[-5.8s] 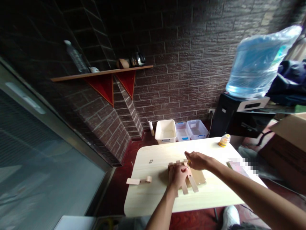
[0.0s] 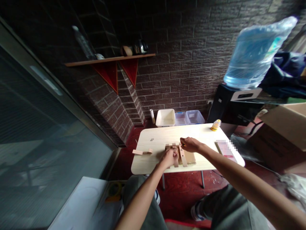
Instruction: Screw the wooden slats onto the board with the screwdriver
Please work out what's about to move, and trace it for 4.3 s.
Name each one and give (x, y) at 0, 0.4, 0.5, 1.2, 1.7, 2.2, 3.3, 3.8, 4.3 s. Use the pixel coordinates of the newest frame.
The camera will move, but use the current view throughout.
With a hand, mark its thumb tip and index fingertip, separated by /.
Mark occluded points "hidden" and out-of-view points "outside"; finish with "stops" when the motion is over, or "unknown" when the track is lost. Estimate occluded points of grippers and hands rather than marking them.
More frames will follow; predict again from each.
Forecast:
left hand: (177, 156)/(179, 154) (180, 152)/(182, 151) stops

